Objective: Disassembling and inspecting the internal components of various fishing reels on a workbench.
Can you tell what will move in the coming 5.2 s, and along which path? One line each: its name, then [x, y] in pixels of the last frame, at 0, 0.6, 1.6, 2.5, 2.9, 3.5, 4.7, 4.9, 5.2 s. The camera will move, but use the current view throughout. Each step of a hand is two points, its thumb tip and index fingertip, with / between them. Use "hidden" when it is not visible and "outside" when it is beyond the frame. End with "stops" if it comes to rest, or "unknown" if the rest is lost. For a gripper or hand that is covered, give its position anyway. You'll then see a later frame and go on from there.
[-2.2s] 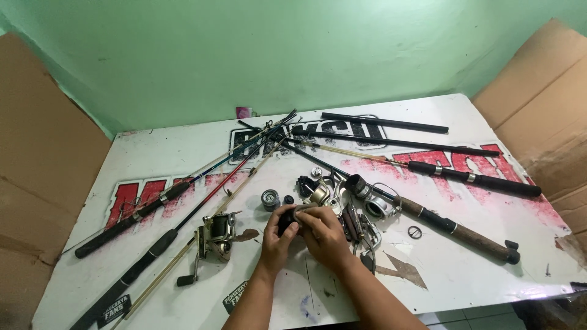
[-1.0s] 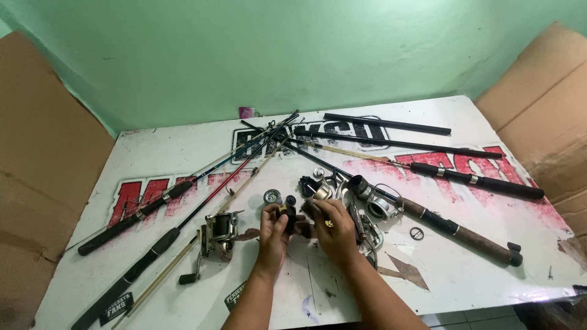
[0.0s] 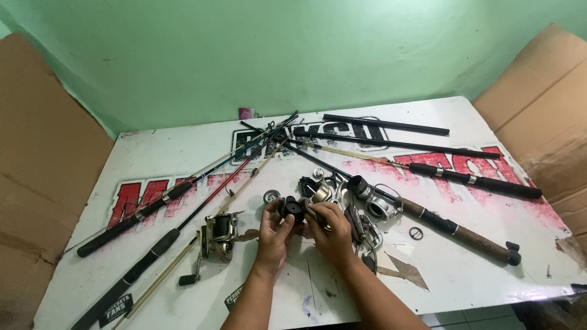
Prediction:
left hand: [291, 217]/[280, 202] [291, 213]/[286, 211] [293, 216]/[287, 215] [295, 216]/[284, 215] [298, 218]/[287, 216] [291, 215]/[285, 213] stops
right hand: [307, 216]/[310, 206] [306, 218]/[305, 211] [309, 219]/[308, 214] [305, 218]/[304, 214] [313, 217]/[312, 211] [306, 222]/[303, 217] [307, 221]/[305, 218] [307, 220]/[306, 216] [302, 224]/[301, 219]

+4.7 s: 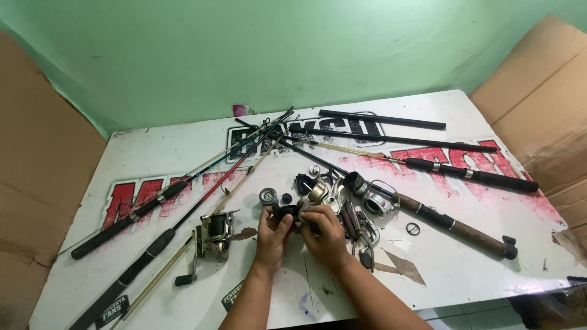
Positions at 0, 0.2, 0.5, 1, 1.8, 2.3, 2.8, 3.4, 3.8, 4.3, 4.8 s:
right hand: [303, 219]/[300, 216] [303, 218]/[302, 214] [298, 222]/[297, 218] [306, 216]/[304, 211] [301, 222]/[296, 217] [296, 221]/[293, 210] [307, 213]/[302, 207] [307, 210]/[306, 205] [309, 210]/[307, 206] [303, 216]/[302, 212] [303, 217]/[306, 212]

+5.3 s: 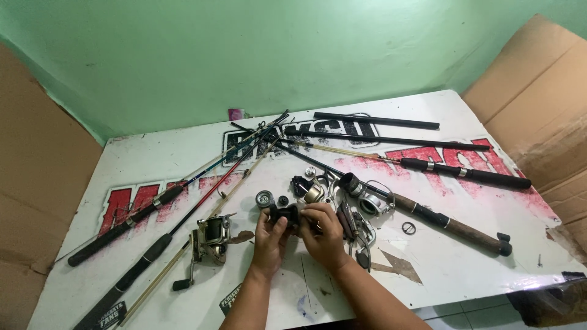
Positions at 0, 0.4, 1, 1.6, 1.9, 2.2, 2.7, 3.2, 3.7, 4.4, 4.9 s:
small gray-brown rag: [304, 213] [290, 206] [304, 208] [295, 213] [308, 206] [299, 210] [297, 212] [295, 215] [301, 211] stops
left hand: [283, 219]/[278, 212] [271, 215]/[273, 207] [269, 215]/[274, 209] [271, 216]/[274, 207] [277, 217]/[274, 210] [280, 217]/[277, 212] [280, 216]/[277, 214] [279, 212]/[276, 215] [286, 214]/[279, 215] [285, 214]/[278, 213] [279, 213]/[278, 213]
right hand: [303, 217]/[303, 214] [299, 226]/[296, 217] [302, 217]/[307, 204] [292, 225]/[296, 211] [302, 216]/[307, 208] [301, 219]/[303, 211] [296, 222]/[302, 212] [296, 225]/[299, 218] [304, 217]/[307, 211] [298, 215]/[297, 204] [297, 217]/[296, 210]

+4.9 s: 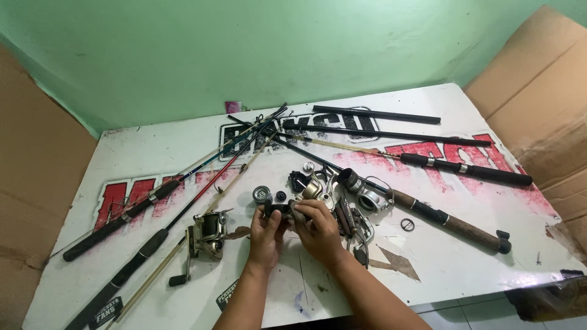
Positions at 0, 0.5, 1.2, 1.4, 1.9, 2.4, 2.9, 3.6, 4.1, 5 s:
right hand: [295, 214]/[293, 207] [299, 215]/[298, 208] [296, 219]/[297, 211] [300, 214]/[300, 206] [292, 220]/[297, 204] [295, 223]/[293, 207] [297, 227]/[291, 210] [305, 215]/[299, 201] [293, 220]/[293, 209] [304, 216]/[298, 202]

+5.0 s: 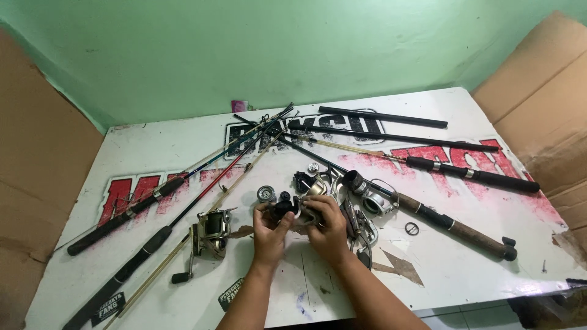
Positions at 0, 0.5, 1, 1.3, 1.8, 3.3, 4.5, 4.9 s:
small gray-brown rag: [307, 215] [310, 211] [302, 210] [301, 211] [302, 208] [299, 202] [303, 210] [306, 218]
right hand: [309, 217]/[303, 203] [305, 207]/[304, 200] [297, 216]/[296, 211] [296, 217]/[296, 212] [299, 215]/[299, 211] [299, 207]/[297, 202] [298, 211]/[297, 207] [295, 213]/[294, 208]

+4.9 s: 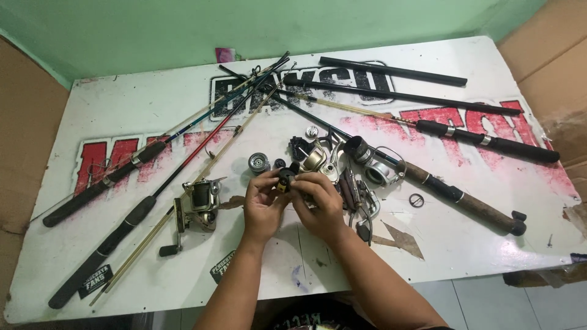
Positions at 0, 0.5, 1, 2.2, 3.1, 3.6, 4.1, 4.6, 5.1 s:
small gray-brown rag: [305, 194] [313, 183] [308, 184] [303, 189] [302, 190] [305, 186] [309, 188] [307, 192] [312, 188]
left hand: [292, 192]/[277, 182] [291, 194]/[277, 182] [271, 184]/[274, 163] [281, 187]/[274, 173] stops
right hand: [292, 188]/[291, 183] [303, 178]/[303, 173] [297, 182]/[298, 177] [293, 187]/[293, 182] [292, 187]/[292, 180] [296, 183]/[297, 177] [297, 183]/[300, 176] [294, 188]/[297, 182] [301, 182]/[303, 175]

